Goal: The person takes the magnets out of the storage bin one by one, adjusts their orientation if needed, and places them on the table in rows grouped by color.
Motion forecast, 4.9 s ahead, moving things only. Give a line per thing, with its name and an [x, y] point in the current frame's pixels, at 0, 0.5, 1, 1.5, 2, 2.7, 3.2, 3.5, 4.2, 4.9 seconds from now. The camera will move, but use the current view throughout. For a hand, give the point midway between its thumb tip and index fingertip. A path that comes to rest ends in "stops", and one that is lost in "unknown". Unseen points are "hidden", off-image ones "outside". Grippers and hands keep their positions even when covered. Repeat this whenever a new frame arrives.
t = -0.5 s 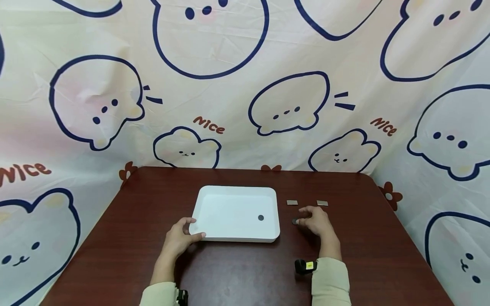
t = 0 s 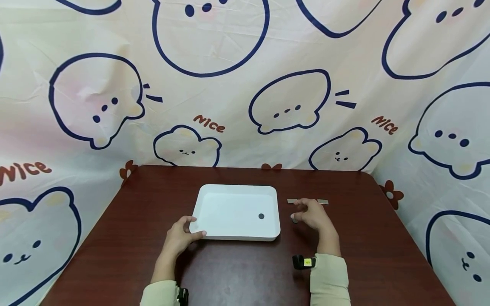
round dark gray magnet: [261, 216] [261, 216] [261, 216] [258, 218] [252, 217] [247, 211] [247, 211] [247, 211] [250, 208] [263, 209]
right hand: [288, 210] [273, 205] [258, 206] [250, 210] [246, 209] [242, 208] [242, 211] [242, 213] [245, 210] [257, 212]

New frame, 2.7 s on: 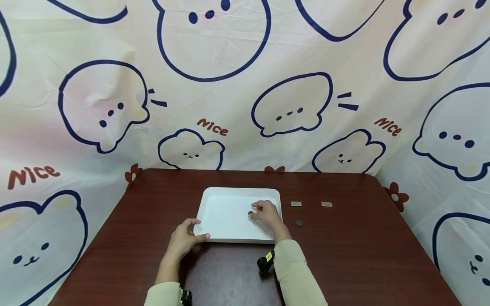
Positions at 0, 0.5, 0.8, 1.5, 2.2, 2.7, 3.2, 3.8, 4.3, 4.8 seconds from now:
round dark gray magnet: [250, 213] [250, 213] [250, 213] [254, 210] [266, 212] [277, 212] [291, 213] [311, 215] [325, 220] [329, 221]
right hand: [245, 211] [245, 213] [245, 215] [249, 212] [260, 214] [273, 214] [286, 214] [307, 216] [322, 221] [325, 220]

